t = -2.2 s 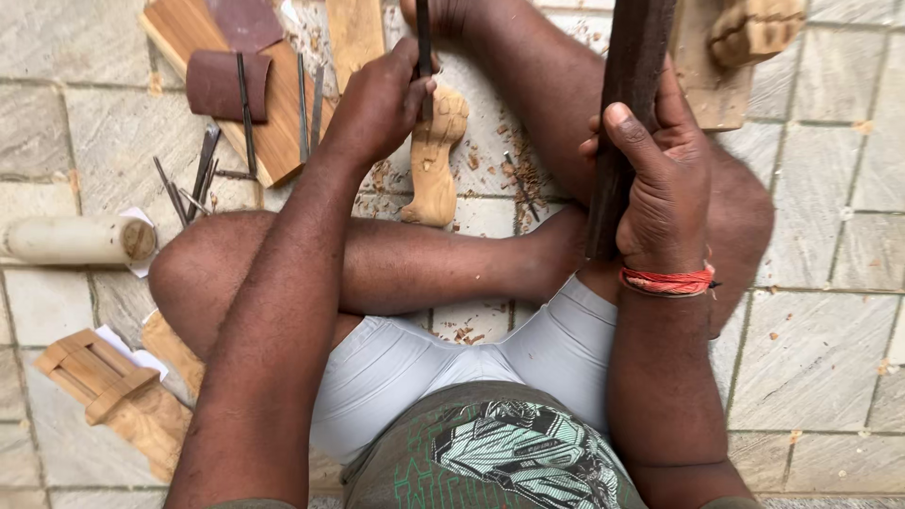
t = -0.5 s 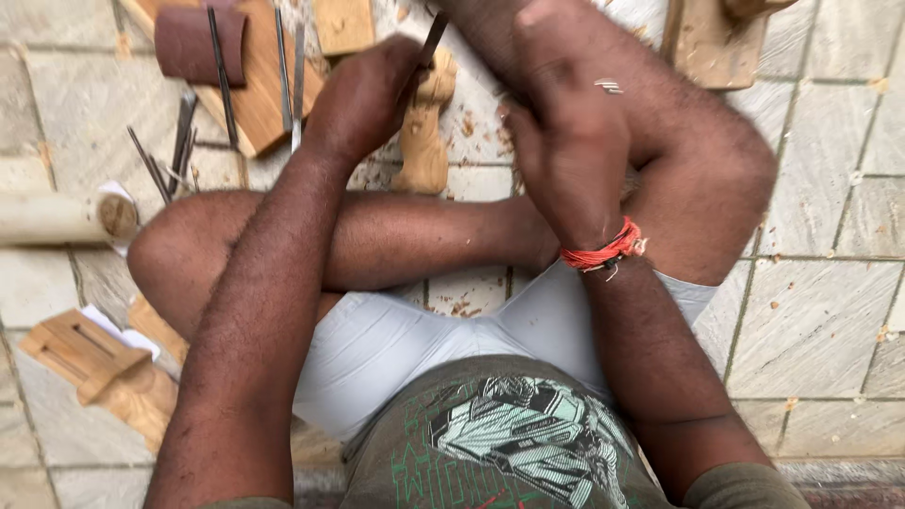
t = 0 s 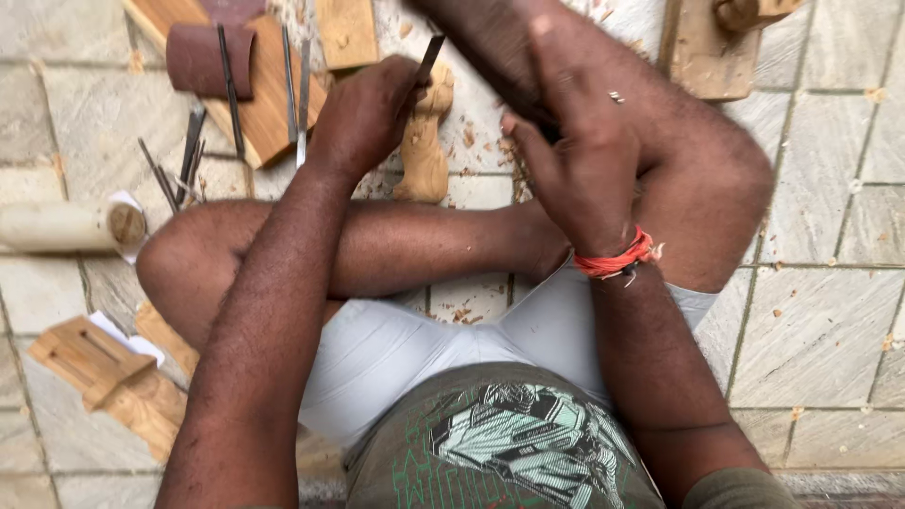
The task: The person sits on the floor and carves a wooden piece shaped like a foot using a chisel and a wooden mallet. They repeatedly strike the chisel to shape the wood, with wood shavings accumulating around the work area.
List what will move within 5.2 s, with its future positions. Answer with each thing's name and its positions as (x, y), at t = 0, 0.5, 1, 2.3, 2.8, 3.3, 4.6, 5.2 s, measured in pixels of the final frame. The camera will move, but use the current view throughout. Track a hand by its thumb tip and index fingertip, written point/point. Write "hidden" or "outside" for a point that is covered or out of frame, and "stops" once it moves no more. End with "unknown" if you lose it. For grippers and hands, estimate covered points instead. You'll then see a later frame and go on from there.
flat steel chisel: (426, 66) (425, 64) (407, 48) (359, 106) (364, 90) (375, 88) hidden (360, 94)
long dark wooden mallet: (498, 54) (487, 54) (500, 48) (573, 78) (454, 113) (327, 113) (356, 114) (415, 106)
left hand: (420, 82)/(419, 77) (420, 84)/(418, 72) (414, 81)/(407, 76) (377, 86)/(373, 87) (387, 84)/(382, 83) (389, 80)/(386, 98) (407, 85)/(393, 87) (382, 88)/(381, 85)
right hand: (504, 125)/(537, 29) (508, 124)/(539, 30) (515, 125)/(534, 22) (557, 130)/(585, 54) (442, 185)/(468, 64) (378, 133)/(364, 102) (424, 128)/(398, 105) (449, 132)/(435, 101)

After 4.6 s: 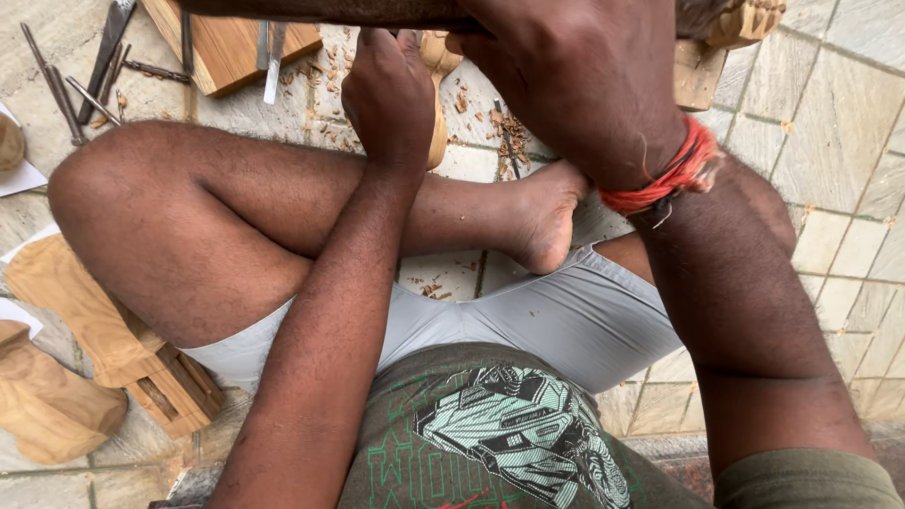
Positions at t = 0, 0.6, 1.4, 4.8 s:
long dark wooden mallet: (410, 10) (480, 10) (401, 15) (582, 25)
left hand: (407, 39)/(391, 39) (387, 31)/(382, 32) (390, 41)/(387, 60) unknown
right hand: (475, 43)/(461, 7) (502, 50)/(508, 4) (458, 48)/(455, 11) (577, 46)/(584, 18)

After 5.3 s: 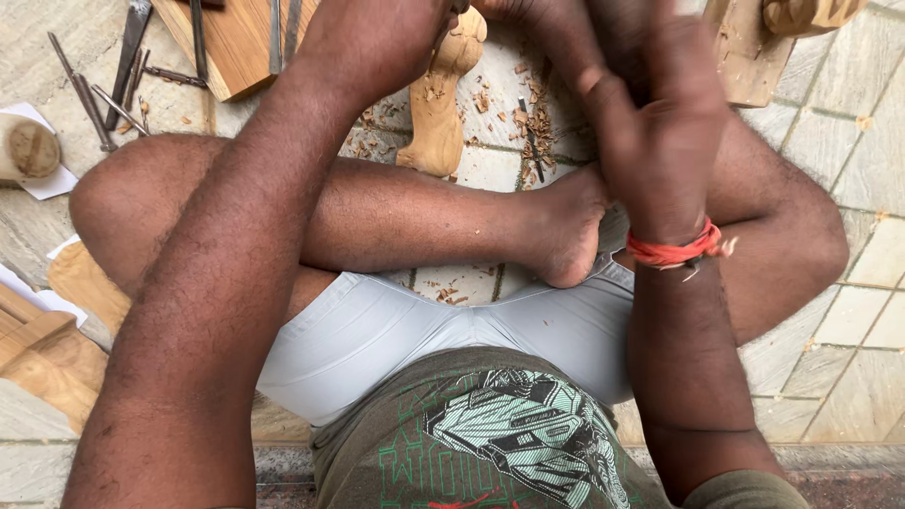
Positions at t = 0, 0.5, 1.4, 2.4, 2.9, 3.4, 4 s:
long dark wooden mallet: (625, 35) (637, 41) (634, 53) (651, 35) outside outside outside
left hand: (436, 11)/(435, 2) (442, 19)/(441, 6) (438, 27)/(435, 12) outside outside outside (460, 2)/outside
right hand: (602, 74)/(637, 10) (593, 96)/(657, 4) (588, 98)/(685, 7) (612, 129)/(667, 44) (639, 74)/outside (582, 5)/outside (567, 48)/outside

